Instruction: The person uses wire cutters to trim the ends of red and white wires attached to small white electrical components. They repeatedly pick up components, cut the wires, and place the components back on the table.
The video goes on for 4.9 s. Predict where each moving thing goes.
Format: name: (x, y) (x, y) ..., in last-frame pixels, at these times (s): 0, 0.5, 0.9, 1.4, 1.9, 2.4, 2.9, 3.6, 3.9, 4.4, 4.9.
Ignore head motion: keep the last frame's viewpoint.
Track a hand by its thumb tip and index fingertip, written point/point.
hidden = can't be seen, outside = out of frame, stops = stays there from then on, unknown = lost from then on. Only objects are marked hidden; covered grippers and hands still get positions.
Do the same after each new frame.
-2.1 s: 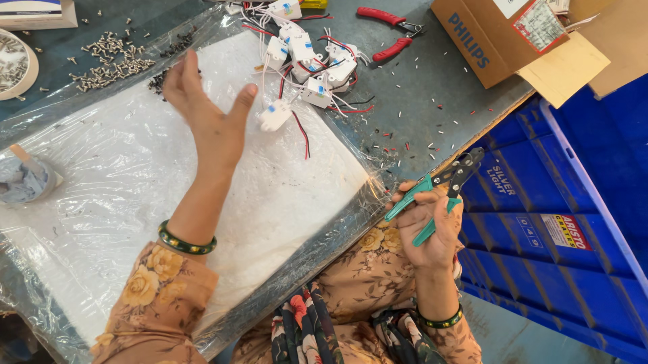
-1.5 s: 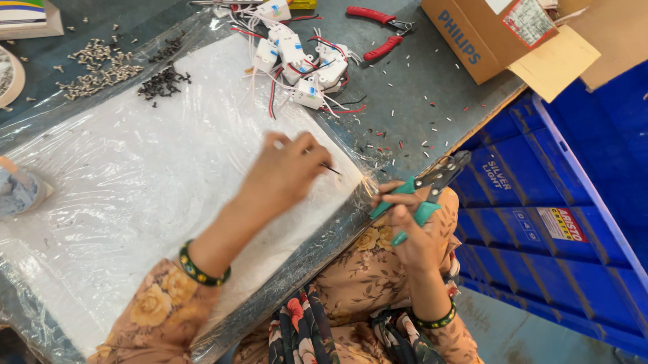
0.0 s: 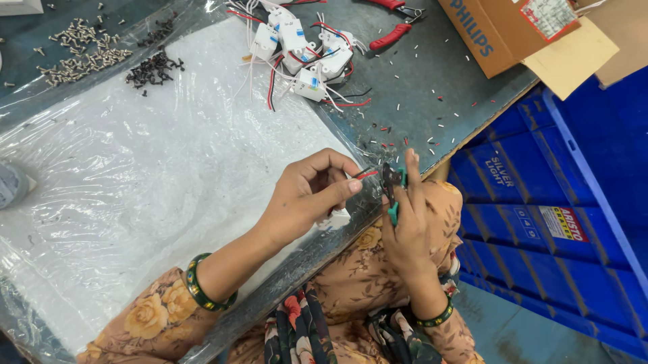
green-handled wire stripper: (392, 188) (386, 196) (391, 195) (393, 197) (391, 201) (392, 208) (392, 209) (378, 224) (392, 212) (406, 190) (415, 193)
white wired component: (336, 217) (333, 228) (335, 238) (330, 240) (331, 240) (332, 241) (333, 240) (323, 237) (324, 234) (332, 223) (335, 228)
left hand: (356, 185)/(356, 177) (362, 193)/(363, 186) (358, 188)/(366, 186) (365, 195)/(369, 190) (366, 194)/(371, 189) (367, 195)/(372, 191) (367, 195)/(374, 189) (368, 200)/(367, 208) (365, 191)/(369, 203) (360, 186)/(373, 193) (372, 206)/(368, 201)
right hand: (385, 196)/(386, 181) (384, 207)/(381, 192) (387, 207)/(383, 181) (385, 198)/(389, 177) (381, 209)/(386, 197) (374, 212)/(386, 206) (376, 213)/(383, 205) (369, 250)/(355, 251) (420, 220)/(382, 195) (381, 203)/(375, 188) (375, 205)/(378, 194)

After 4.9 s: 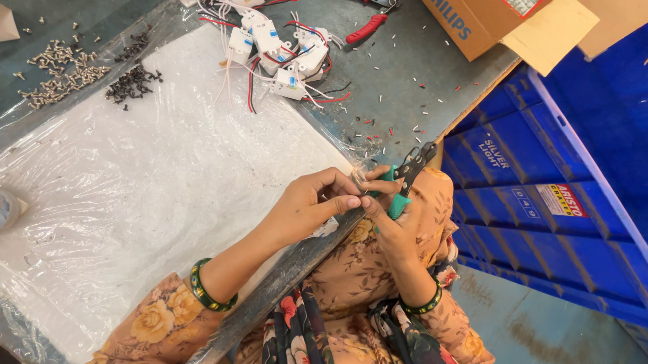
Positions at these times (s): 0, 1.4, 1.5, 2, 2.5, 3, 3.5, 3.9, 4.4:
green-handled wire stripper: (401, 184) (377, 186) (374, 187) (373, 187) (376, 190) (377, 194) (393, 200) (412, 180) (386, 186)
white wired component: (324, 227) (319, 218) (318, 218) (318, 219) (317, 220) (317, 222) (320, 226) (322, 207) (322, 205)
left hand: (358, 202)/(355, 197) (341, 181)/(343, 180) (339, 180)/(341, 179) (344, 184)/(349, 180) (344, 184)/(348, 182) (346, 185)/(350, 182) (343, 184)/(347, 184) (333, 170)/(336, 163) (333, 173)/(340, 166)
right hand: (363, 201)/(365, 189) (378, 203)/(369, 179) (377, 202)/(365, 174) (376, 203)/(363, 171) (379, 206)/(372, 184) (379, 205)/(381, 196) (377, 225)/(376, 193) (388, 213)/(379, 205) (379, 224)/(355, 192)

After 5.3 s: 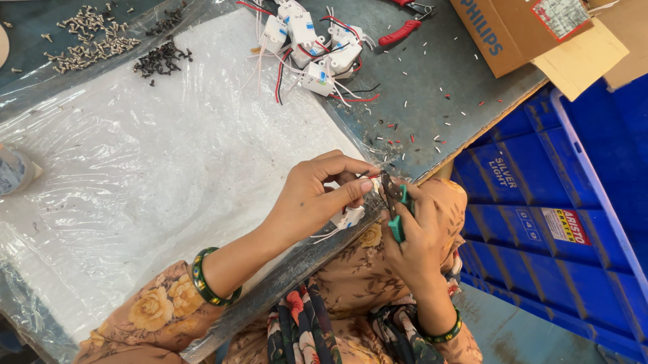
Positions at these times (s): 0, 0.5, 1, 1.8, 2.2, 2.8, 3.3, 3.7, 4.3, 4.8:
green-handled wire stripper: (395, 201) (398, 205) (417, 196) (465, 221) (492, 246) (482, 234) (468, 231) (475, 233) (428, 198) (461, 192)
white wired component: (347, 215) (349, 217) (348, 211) (515, 179) hidden hidden hidden hidden hidden hidden
white wired component: (318, 79) (318, 79) (318, 79) (318, 79) (318, 79) (318, 79) (344, 123) (323, 128) (282, 91) (302, 126)
white wired component: hidden hidden hidden hidden hidden hidden (371, 114) (382, 104) stops
left hand: (370, 187)/(376, 175) (371, 189)/(377, 178) (372, 182)/(377, 171) (534, 141)/(524, 137) outside (324, 44)/(307, 13) (325, 141)/(350, 111) (337, 142)/(343, 118) (339, 129)/(342, 119) (400, 211)/(400, 197)
right hand: (386, 216)/(394, 201) (374, 218)/(398, 217) (410, 214)/(396, 221) (466, 242)/(445, 261) (487, 266)/(464, 271) (467, 253)/(448, 259) (456, 248)/(440, 255) (446, 243)/(432, 239) (410, 217)/(394, 216) (440, 209)/(421, 205)

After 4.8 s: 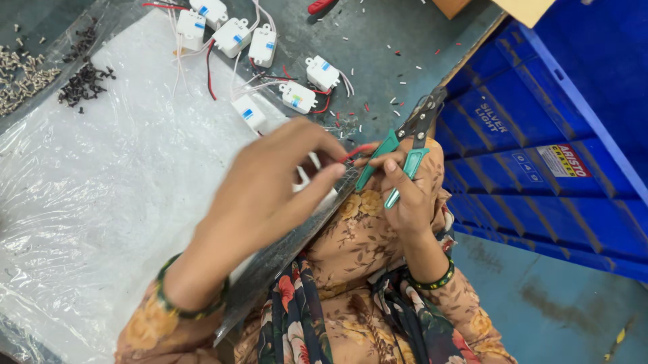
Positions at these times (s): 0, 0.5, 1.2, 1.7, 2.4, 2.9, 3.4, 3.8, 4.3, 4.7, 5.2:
green-handled wire stripper: (407, 144) (416, 142) (416, 153) (384, 166) (381, 169) (388, 174) (386, 172) (386, 172) (372, 173) (377, 173) (394, 171)
white wired component: (316, 192) (346, 202) (344, 193) (334, 187) (339, 187) (342, 191) (343, 192) (345, 187) hidden hidden hidden
left hand: (334, 173)/(331, 160) (362, 183)/(355, 182) (358, 168)/(359, 163) (350, 156)/(350, 150) (356, 159)/(358, 154) (359, 164)/(359, 159) (359, 164)/(361, 158) (361, 167)/(362, 158) (342, 146)/(350, 148) (351, 152)/(353, 149) (358, 158)/(361, 158)
right hand: (392, 164)/(375, 165) (379, 168)/(375, 166) (372, 168)/(370, 165) (380, 184)/(375, 153) (371, 180)/(373, 158) (357, 177)/(378, 163) (370, 171)/(373, 164) (371, 171)/(373, 161) (377, 197)/(351, 189) (376, 201)/(356, 181) (384, 182)/(391, 165)

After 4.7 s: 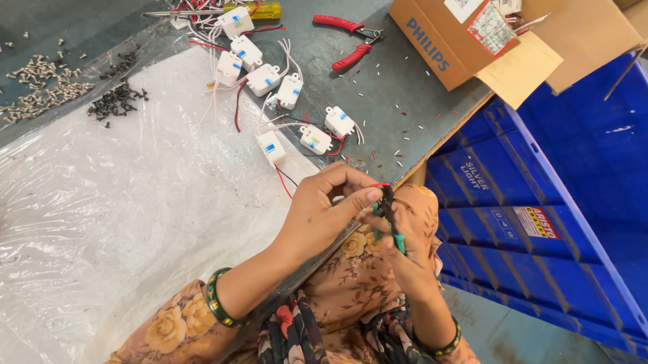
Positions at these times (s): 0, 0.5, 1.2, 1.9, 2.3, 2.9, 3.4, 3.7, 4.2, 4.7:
green-handled wire stripper: (388, 215) (403, 215) (406, 217) (432, 206) (435, 194) (439, 191) (412, 198) (399, 203) (400, 203) (404, 206)
left hand: (374, 195)/(374, 192) (380, 201)/(381, 201) (385, 207)/(379, 203) (377, 198)/(380, 206) (384, 212)/(378, 209) (381, 207)/(382, 208) (377, 194)/(380, 190) (374, 190)/(374, 187) (374, 195)/(374, 193) (376, 197)/(376, 194)
right hand: (386, 242)/(366, 220) (392, 224)/(401, 209) (391, 223)/(405, 222) (437, 221)/(398, 206) (404, 211)/(399, 201) (400, 209)/(399, 206) (407, 209)/(406, 198) (403, 221)/(395, 204) (400, 230)/(389, 192) (398, 217)/(401, 203)

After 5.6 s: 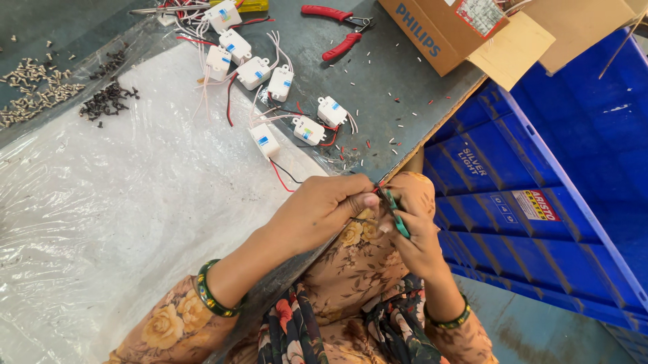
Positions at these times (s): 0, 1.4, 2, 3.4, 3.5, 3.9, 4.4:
green-handled wire stripper: (396, 214) (431, 202) (424, 205) (375, 184) stops
white wired component: hidden (320, 150) (319, 158) (334, 204) (333, 203) (333, 200) (333, 195)
left hand: (376, 200)/(366, 200) (286, 116)/(267, 85) (334, 170)/(339, 173) (354, 176)/(354, 167) stops
right hand: (383, 224)/(380, 225) (428, 213)/(403, 207) (411, 218)/(395, 215) (372, 199)/(368, 167) (374, 200)/(370, 169) (365, 197)/(374, 187) (377, 197)/(376, 172)

